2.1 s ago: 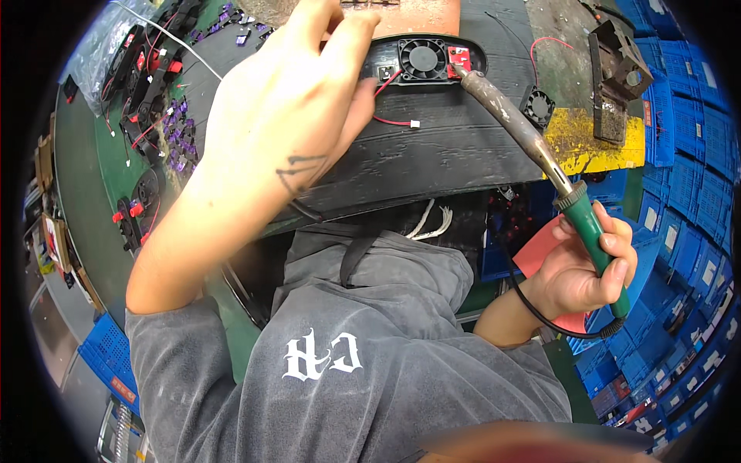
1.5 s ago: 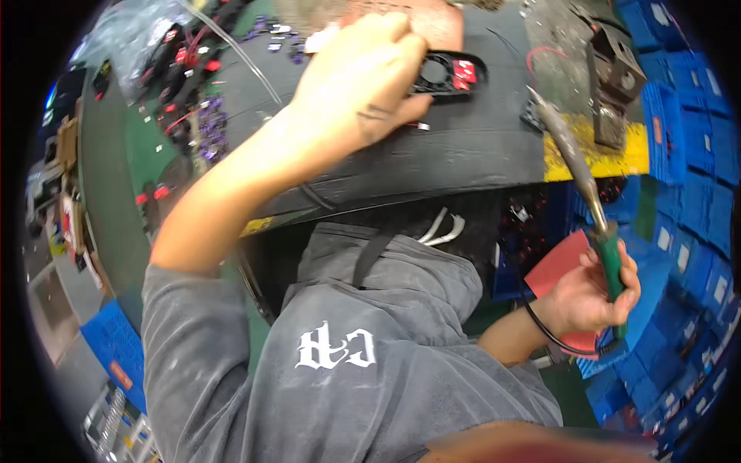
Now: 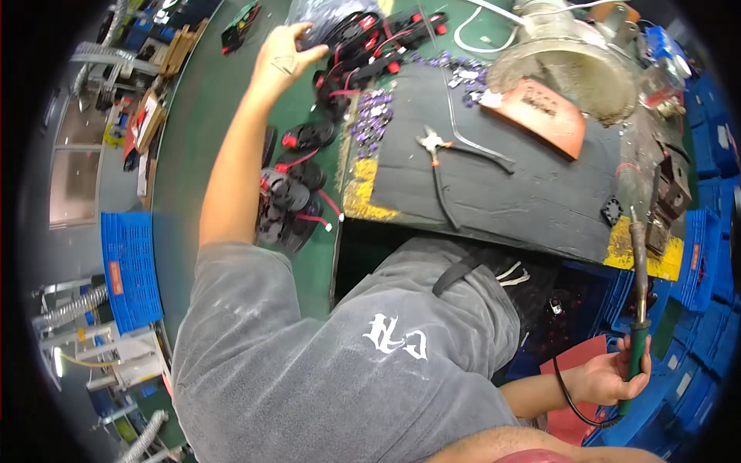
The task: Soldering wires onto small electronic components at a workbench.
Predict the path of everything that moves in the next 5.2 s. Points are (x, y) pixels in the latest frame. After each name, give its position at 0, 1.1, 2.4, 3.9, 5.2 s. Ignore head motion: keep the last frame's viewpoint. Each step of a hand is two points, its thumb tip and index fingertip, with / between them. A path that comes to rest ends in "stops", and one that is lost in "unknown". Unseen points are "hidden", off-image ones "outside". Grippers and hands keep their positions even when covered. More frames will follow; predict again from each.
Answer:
green-handled soldering iron: (640, 307) (645, 258) (644, 307) (646, 273) (640, 275)
black oval fan housing with red switch: (308, 137) (316, 101) (536, 163) (565, 151) (565, 151)
silver solder wire: (449, 102) (449, 102) (449, 102) (449, 102) (456, 73)
left hand: (322, 49)/(309, 26) (284, 85)/(333, 92) (521, 161)/(525, 162) (524, 184)/(533, 171) (467, 138)/(478, 132)
right hand: (643, 380)/(647, 347) (660, 335)/(660, 302) (639, 383)/(646, 347) (652, 348)/(653, 318) (651, 349)/(651, 318)

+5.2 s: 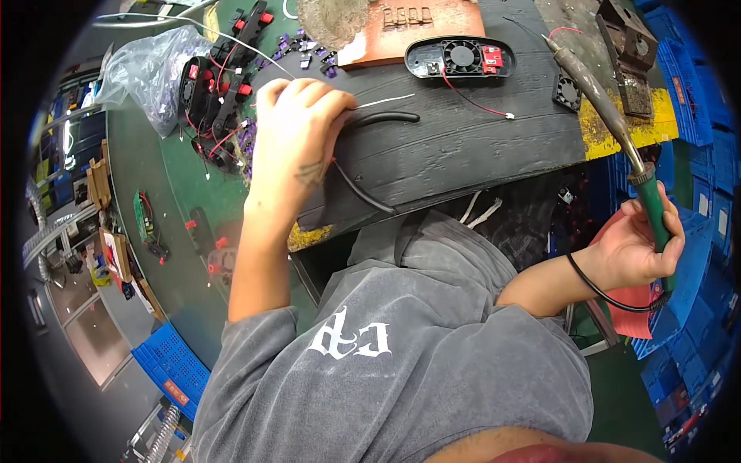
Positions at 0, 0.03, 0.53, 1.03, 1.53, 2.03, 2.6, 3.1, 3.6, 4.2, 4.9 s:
green-handled soldering iron: (634, 159) (635, 161) (632, 170) (616, 168) (602, 156) stops
silver solder wire: (278, 66) (282, 64) (324, 45) (318, 46) (327, 47) stops
left hand: (343, 115)/(348, 102) (346, 115)/(352, 101) (429, 82)/(452, 67) (436, 62)/(441, 52) (444, 60)/(438, 58) (445, 61)/(440, 59) (445, 60)/(440, 54) (446, 61)/(442, 55) (446, 61)/(449, 51) (448, 62)/(446, 54) (439, 58)/(442, 48)
right hand: (678, 247)/(667, 211) (679, 249)/(668, 213) (678, 261)/(668, 223) (669, 260)/(654, 217) (666, 244)/(645, 201) (664, 236)/(641, 198) (665, 238)/(643, 199) (665, 237)/(643, 198) (665, 242)/(644, 201) (663, 235)/(642, 198) (664, 242)/(644, 201)

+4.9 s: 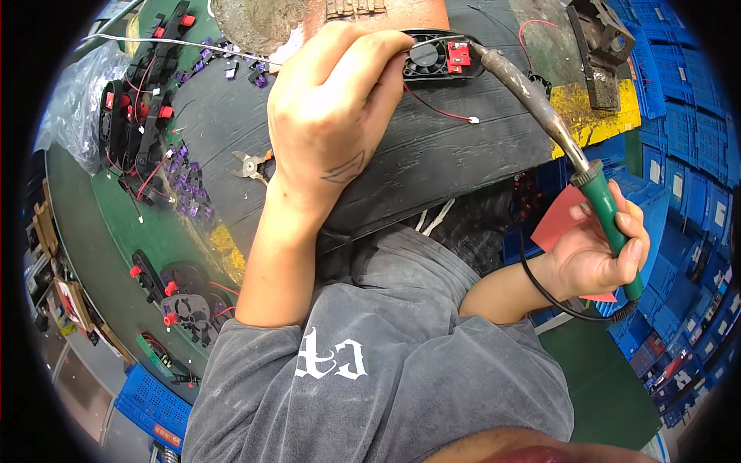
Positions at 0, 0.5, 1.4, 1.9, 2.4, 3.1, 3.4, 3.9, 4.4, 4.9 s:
silver solder wire: (259, 59) (267, 54) (270, 55) (271, 56) (269, 57) (274, 54) (276, 54) (279, 53) (269, 55) (269, 55)
left hand: (396, 58)/(402, 47) (400, 72)/(407, 58) (395, 67)/(407, 56) (410, 65)/(424, 54) (405, 66)/(420, 51) (397, 69)/(412, 56) (401, 70)/(416, 57) (416, 71)/(434, 58) (399, 66)/(416, 52) (404, 67)/(420, 53)

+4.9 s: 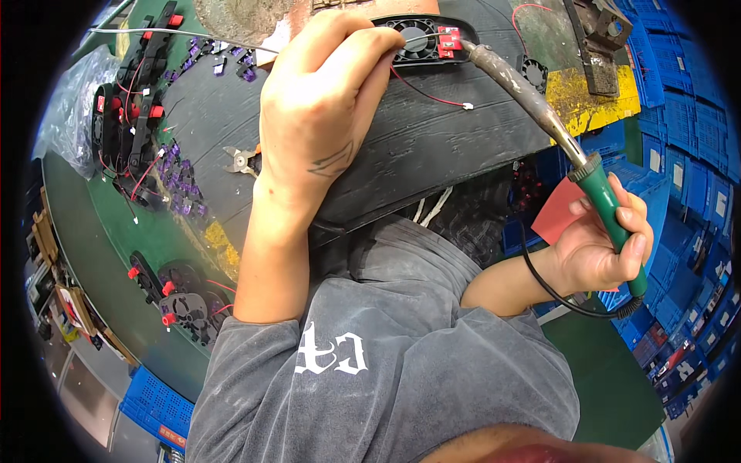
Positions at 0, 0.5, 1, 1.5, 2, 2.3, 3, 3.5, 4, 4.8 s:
left hand: (394, 52)/(409, 37) (398, 55)/(412, 38) (398, 58)/(417, 42) (398, 59)/(414, 43) (399, 58)/(412, 42) (400, 60)/(415, 43) (405, 55)/(417, 41) (406, 56)/(417, 42) (404, 57)/(418, 41) (406, 57)/(428, 41)
right hand: (642, 243)/(621, 204) (647, 257)/(628, 218) (644, 260)/(622, 218) (643, 251)/(616, 214) (642, 253)/(618, 213) (642, 249)/(618, 209) (641, 253)/(616, 213) (639, 248)/(614, 210) stops

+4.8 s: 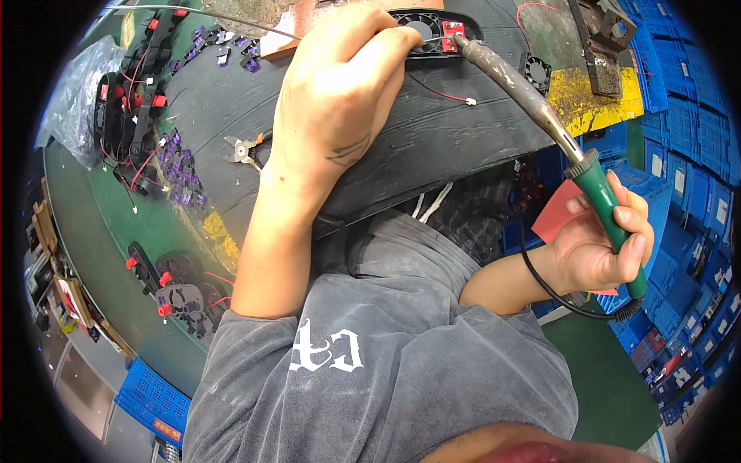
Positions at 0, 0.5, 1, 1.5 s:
green-handled soldering iron: (572, 152) (584, 156) (596, 159) (602, 108)
silver solder wire: (266, 29) (263, 34) (196, 69) (196, 69)
left hand: (410, 51)/(431, 35) (407, 48)/(427, 33) (351, 33)/(360, 6) (345, 66)/outside
right hand: (641, 245)/(618, 204) (645, 252)/(625, 209) (646, 245)/(629, 208) (656, 181)/(632, 142)

